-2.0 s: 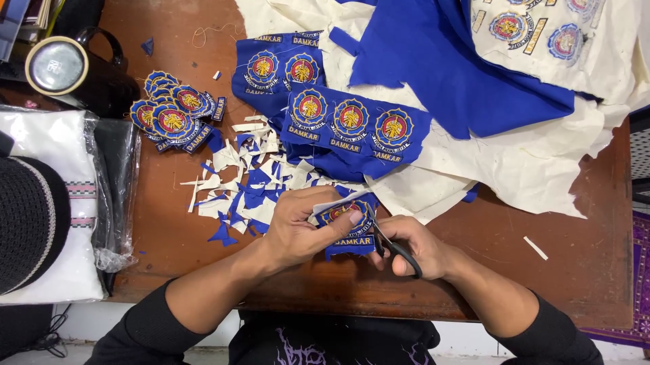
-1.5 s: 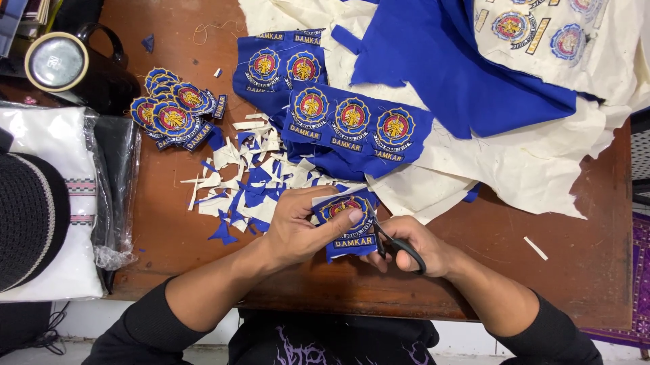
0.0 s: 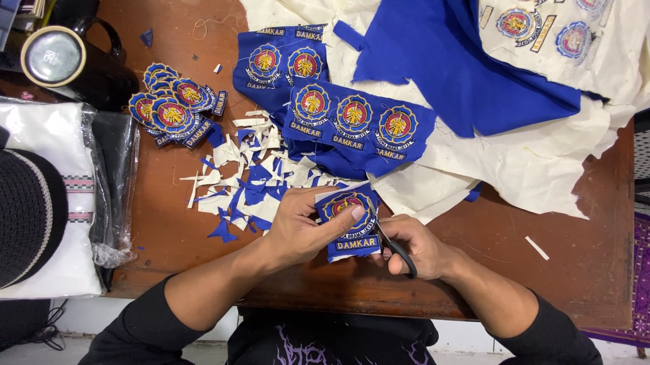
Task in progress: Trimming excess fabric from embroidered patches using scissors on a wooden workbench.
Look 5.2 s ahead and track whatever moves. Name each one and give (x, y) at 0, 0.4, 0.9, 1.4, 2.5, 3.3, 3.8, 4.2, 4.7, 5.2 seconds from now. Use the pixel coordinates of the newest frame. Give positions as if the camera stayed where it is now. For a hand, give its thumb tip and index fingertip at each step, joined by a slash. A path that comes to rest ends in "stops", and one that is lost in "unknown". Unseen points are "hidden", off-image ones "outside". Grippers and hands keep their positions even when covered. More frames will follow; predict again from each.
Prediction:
left hand: (353, 212)/(352, 218) (351, 211)/(351, 219) (350, 211)/(350, 219) (354, 211)/(356, 214) (355, 211)/(358, 212) (354, 211)/(356, 217) (361, 212)/(354, 229) (362, 211)/(352, 232) (363, 212)/(351, 236) (366, 210)/(358, 227)

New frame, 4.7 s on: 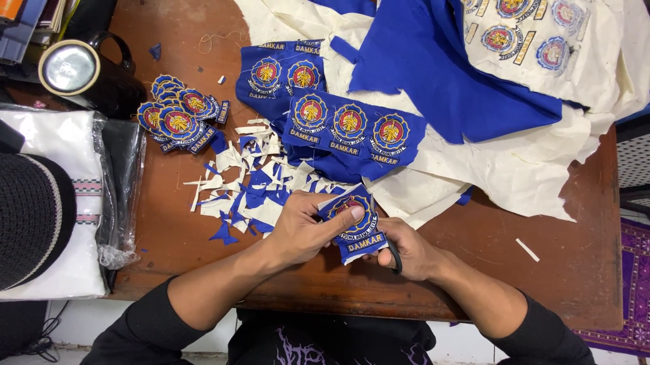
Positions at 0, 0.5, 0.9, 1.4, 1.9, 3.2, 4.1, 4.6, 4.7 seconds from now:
left hand: (359, 211)/(348, 233) (361, 209)/(355, 225) (359, 210)/(353, 226) (358, 211)/(349, 233) (358, 213)/(353, 231) (353, 209)/(355, 211) (348, 207)/(354, 211) (351, 208)/(354, 217) (354, 207)/(357, 217)
right hand: (381, 263)/(376, 258) (377, 262)/(368, 257) (353, 254)/(357, 247) (361, 250)/(359, 245) (358, 253)/(355, 247) (361, 251)/(368, 255) (355, 247)/(364, 252) (354, 246)/(359, 248) (356, 250)/(360, 249)

